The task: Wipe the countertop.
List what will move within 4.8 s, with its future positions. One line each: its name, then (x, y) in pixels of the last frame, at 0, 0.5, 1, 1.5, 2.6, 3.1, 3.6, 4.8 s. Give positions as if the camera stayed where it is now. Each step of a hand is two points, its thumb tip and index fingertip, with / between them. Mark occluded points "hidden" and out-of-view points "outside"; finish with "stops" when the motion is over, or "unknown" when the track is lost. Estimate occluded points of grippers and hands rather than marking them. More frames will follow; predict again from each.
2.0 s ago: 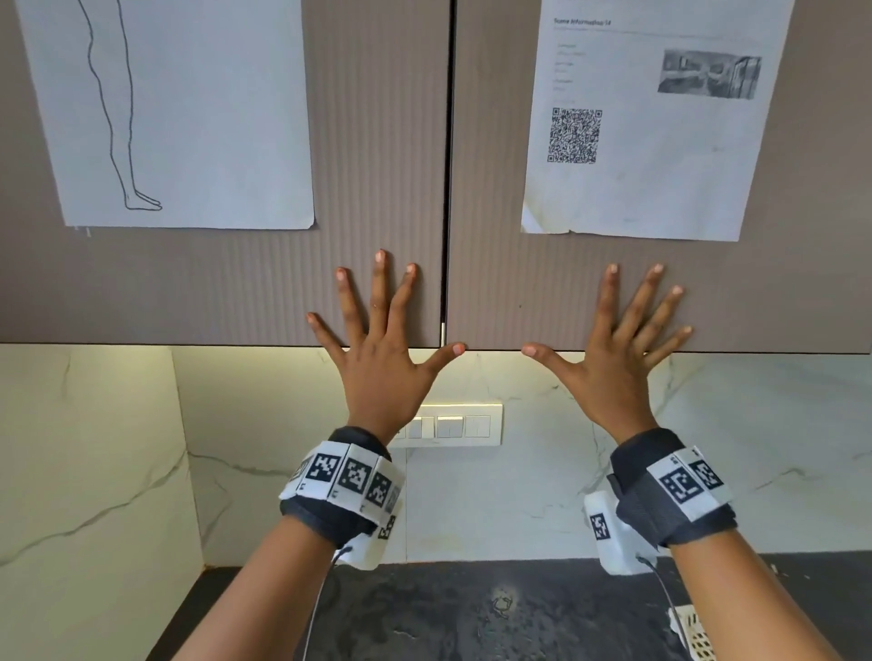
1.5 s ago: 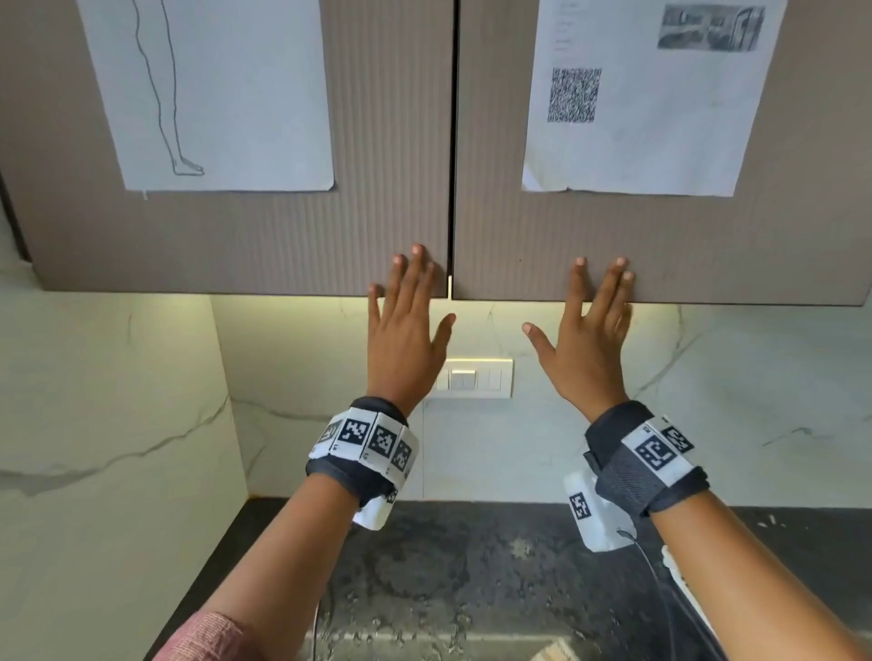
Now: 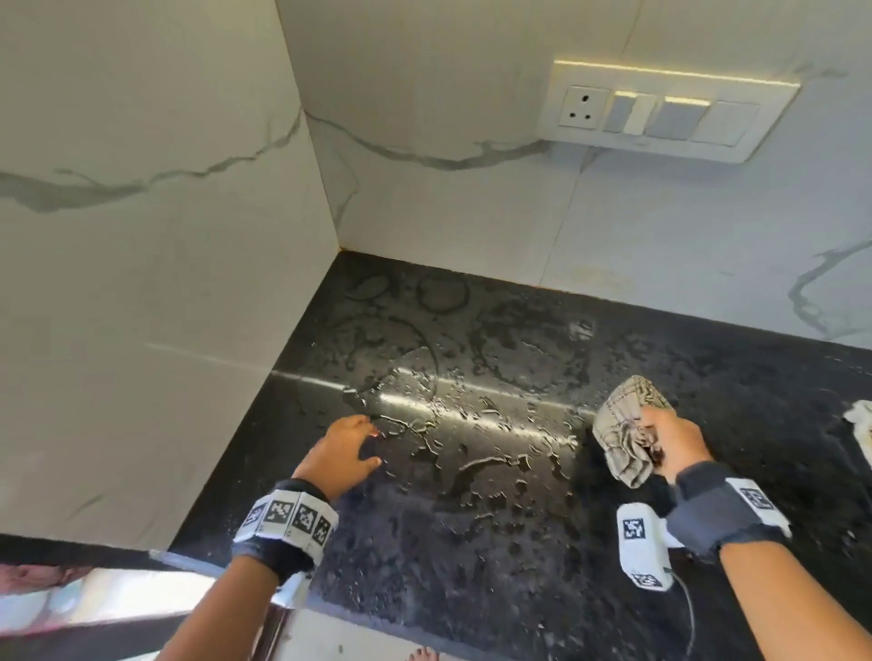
beige checked cloth: (628, 429) (430, 278) (343, 262) (359, 261) (766, 341) (794, 385) (475, 301) (814, 431)
left hand: (378, 455)/(375, 423) (331, 362)/(311, 323) (338, 368)/(314, 321) (338, 370)/(310, 321) (576, 435)/(564, 362) (570, 427)/(552, 363) (371, 401)/(339, 352) (585, 483)/(564, 412)
right hand: (635, 411)/(631, 422) (438, 275)/(439, 272) (323, 277)/(331, 255) (337, 279)/(344, 253) (723, 348)/(732, 320) (745, 380)/(772, 361) (444, 309)/(465, 282) (761, 429)/(781, 401)

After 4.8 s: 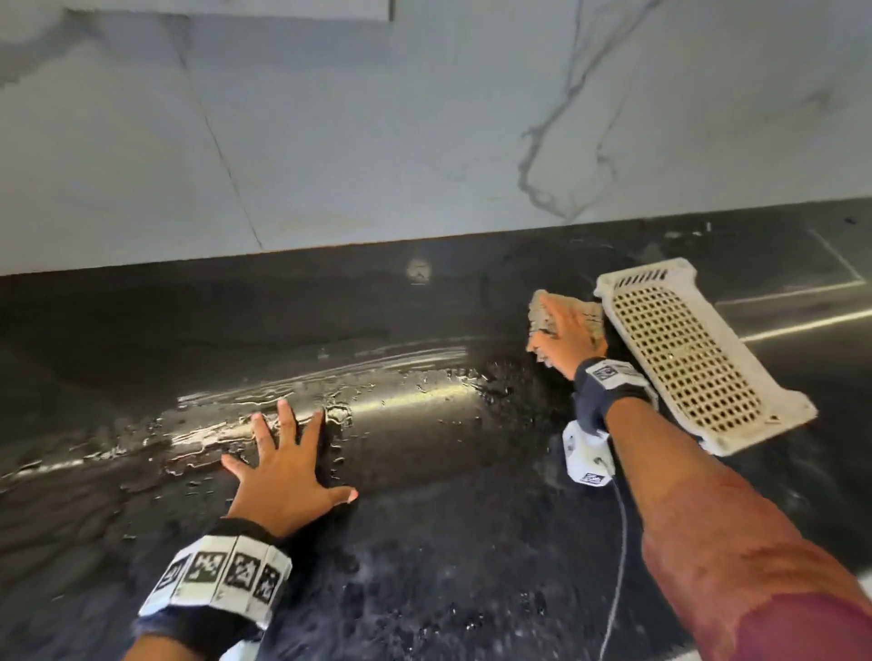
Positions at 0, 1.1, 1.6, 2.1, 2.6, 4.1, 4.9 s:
beige checked cloth: (565, 324) outside (255, 432) (609, 428) (257, 494) (665, 519) outside
left hand: (360, 487)/(321, 405) outside (170, 653)/(108, 559) (365, 597)/(321, 502) outside outside/(359, 621) outside
right hand: (531, 335)/(543, 299) outside (230, 475)/(216, 416) (572, 443)/(587, 399) (173, 530)/(216, 456) (626, 550)/(635, 489) outside

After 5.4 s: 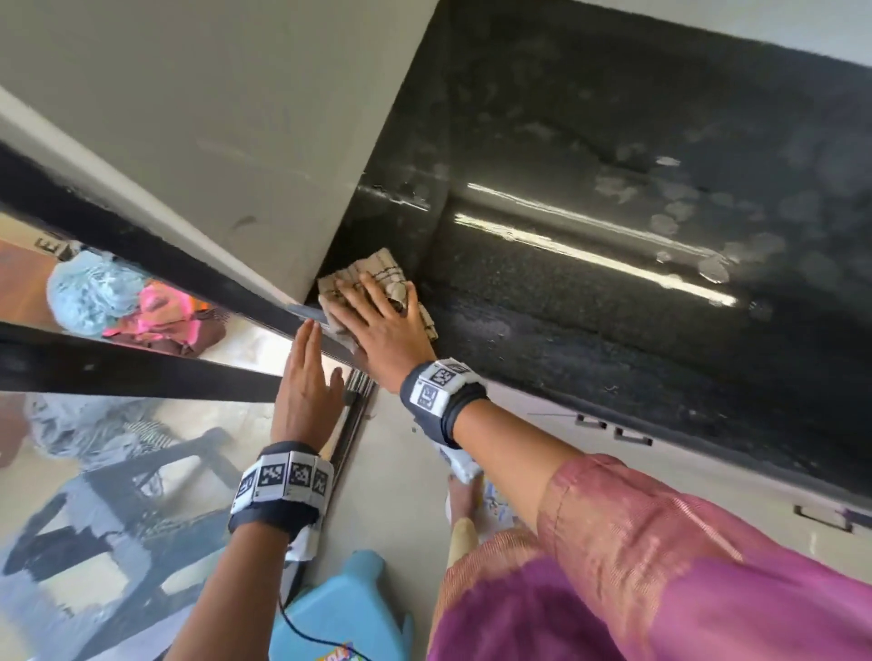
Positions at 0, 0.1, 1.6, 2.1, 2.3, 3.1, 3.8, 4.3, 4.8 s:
beige checked cloth: (375, 300) (416, 322) outside outside outside outside (850, 260) (851, 261) outside
left hand: (340, 371)/(316, 324) (369, 370)/(353, 319) (846, 441)/(829, 414) outside outside outside outside (843, 210)/(839, 194) outside
right hand: (357, 350)/(329, 297) (411, 366)/(372, 326) outside outside outside outside outside outside outside

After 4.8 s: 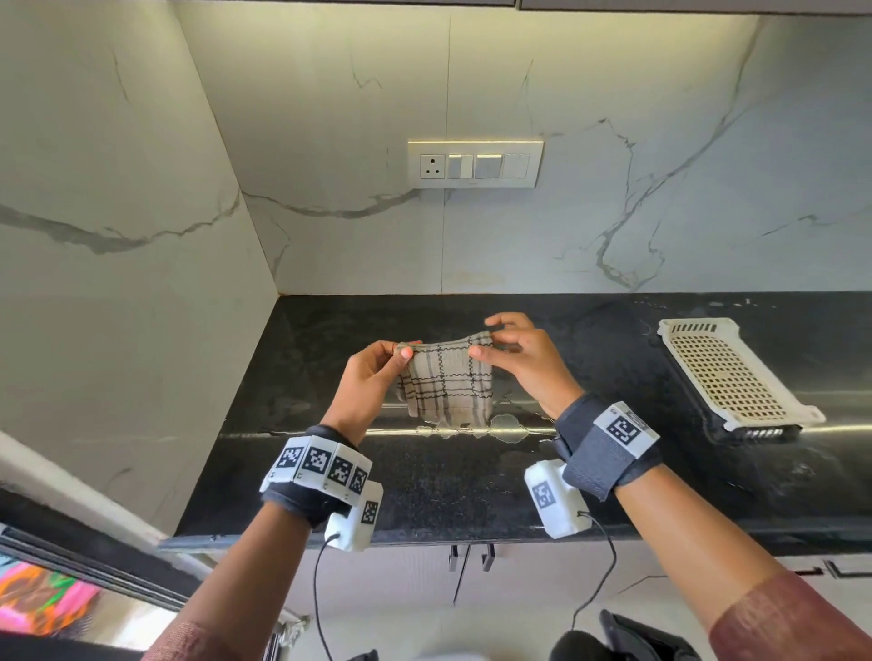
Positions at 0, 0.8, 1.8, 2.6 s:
beige checked cloth: (448, 383) (518, 393) (726, 386) (699, 394)
left hand: (406, 353)/(414, 354) (518, 407)/(491, 362) (573, 440)/(577, 423) (577, 449)/(579, 420)
right hand: (470, 348)/(470, 345) (527, 409)/(536, 369) (738, 386)/(739, 370) (664, 396)/(673, 380)

